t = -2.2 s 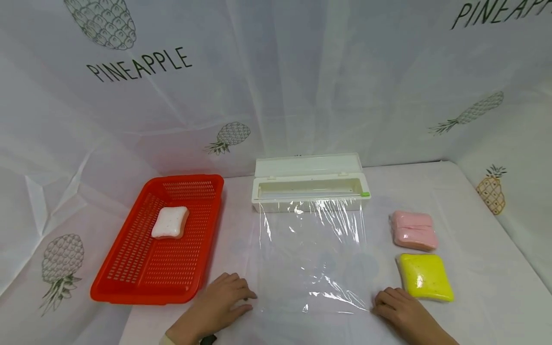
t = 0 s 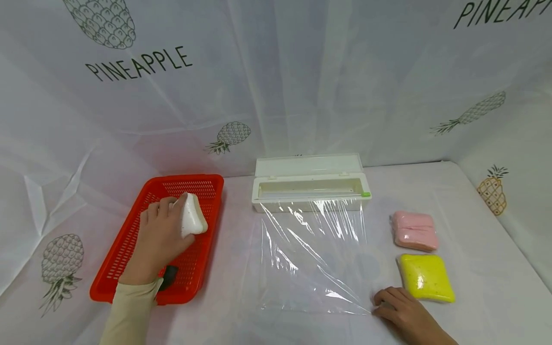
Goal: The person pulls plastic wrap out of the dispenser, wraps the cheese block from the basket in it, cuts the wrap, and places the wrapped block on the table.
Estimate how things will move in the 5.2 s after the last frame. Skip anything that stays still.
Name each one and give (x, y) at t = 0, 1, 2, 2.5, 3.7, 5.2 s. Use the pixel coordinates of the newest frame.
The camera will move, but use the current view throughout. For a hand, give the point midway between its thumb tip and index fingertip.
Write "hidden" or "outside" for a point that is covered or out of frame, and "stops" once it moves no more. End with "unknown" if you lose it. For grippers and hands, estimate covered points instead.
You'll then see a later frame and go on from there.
white cheese block: (190, 216) (301, 274) (324, 282) (321, 275) (321, 275) (320, 268)
clear plastic wrap sheet: (313, 257) (314, 256) (314, 254) (315, 252) (313, 248) (316, 242)
left hand: (186, 220) (308, 275) (336, 284) (289, 295) (274, 291) (317, 283)
right hand: (379, 326) (378, 326) (379, 322) (378, 320) (375, 289) (329, 273)

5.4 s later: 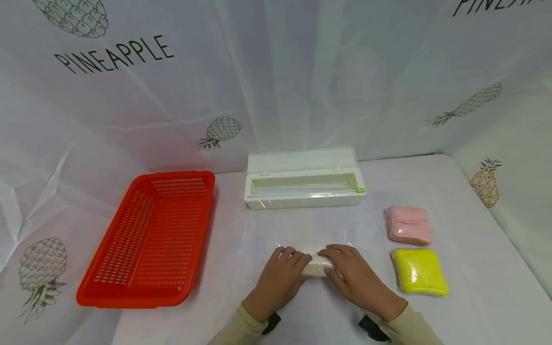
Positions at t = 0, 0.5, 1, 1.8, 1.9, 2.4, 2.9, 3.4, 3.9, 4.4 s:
white cheese block: (315, 261) (309, 242) (310, 231) (310, 222) stops
clear plastic wrap sheet: (310, 238) (307, 226) (308, 227) (309, 221) stops
left hand: (310, 272) (308, 243) (309, 237) (308, 226) (308, 226) (309, 229) (332, 213) (353, 191) (363, 189) (366, 191)
right hand: (324, 265) (319, 248) (317, 225) (318, 225) (318, 225) (333, 226) (362, 199) (364, 188) stops

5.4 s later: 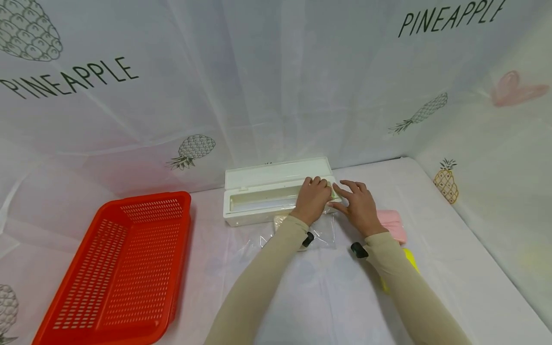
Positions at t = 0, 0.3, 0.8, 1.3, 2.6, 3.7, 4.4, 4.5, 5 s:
left hand: (333, 198) (331, 199) (331, 201) (330, 199) (288, 205) (229, 212) (251, 214) (250, 214) (248, 227)
right hand: (335, 196) (334, 198) (332, 199) (333, 197) (334, 198) (335, 198) (331, 201) (328, 204) (328, 223)

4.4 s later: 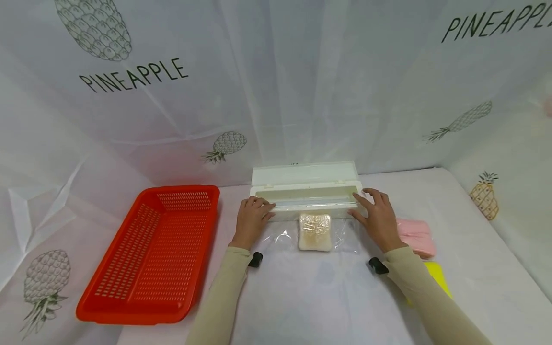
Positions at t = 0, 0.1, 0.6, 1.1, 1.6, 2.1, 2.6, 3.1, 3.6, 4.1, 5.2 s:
white cheese block: (315, 233) (315, 233) (314, 235) (314, 245) (314, 247) (315, 249) (316, 257) (315, 263) stops
clear plastic wrap sheet: (312, 233) (311, 232) (311, 235) (312, 246) (313, 247) (314, 250) (314, 257) (316, 265) (315, 259) (314, 256) (312, 255)
left hand: (276, 211) (275, 211) (272, 224) (271, 234) (277, 233) (308, 243) (315, 270) (314, 293) (312, 292) (311, 276) (316, 281)
right hand: (356, 205) (353, 208) (352, 226) (357, 232) (353, 231) (325, 241) (332, 256) (343, 281) (333, 294) (332, 274) (329, 278)

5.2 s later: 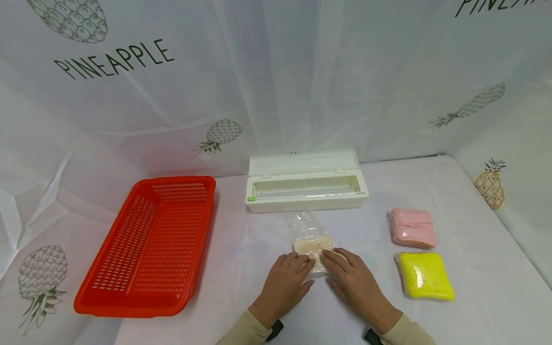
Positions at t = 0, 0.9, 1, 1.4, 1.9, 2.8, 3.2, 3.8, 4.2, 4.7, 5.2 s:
white cheese block: (313, 257) (314, 268) (314, 269) stops
clear plastic wrap sheet: (311, 249) (313, 258) (313, 258) (313, 259) (314, 260) (314, 264) (315, 270) stops
left hand: (315, 276) (312, 286) (312, 287) (308, 270) (299, 243) (302, 247) (305, 271) (308, 287) stops
right hand: (329, 272) (326, 283) (326, 284) (326, 267) (329, 236) (323, 250) (325, 267) (325, 271) (322, 280) (326, 285) (326, 283)

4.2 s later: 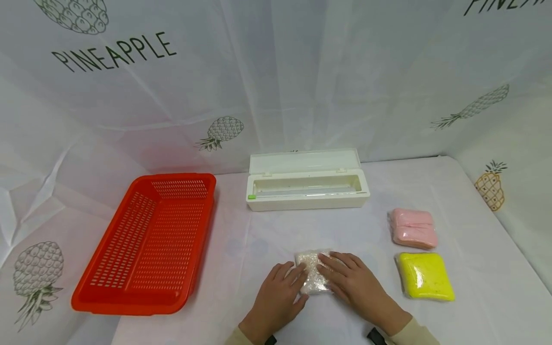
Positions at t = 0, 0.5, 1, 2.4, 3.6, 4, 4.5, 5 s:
white cheese block: (315, 272) (316, 271) (316, 272) (319, 270) (327, 259) (337, 251) (343, 238) (345, 229)
clear plastic wrap sheet: (315, 272) (316, 271) (316, 272) (319, 270) (327, 259) (337, 251) (343, 238) (345, 229)
left hand: (310, 290) (309, 289) (311, 289) (302, 269) (317, 269) (328, 260) (337, 248) (340, 238)
right hand: (323, 279) (326, 284) (327, 282) (330, 267) (344, 268) (354, 258) (361, 245) (363, 236)

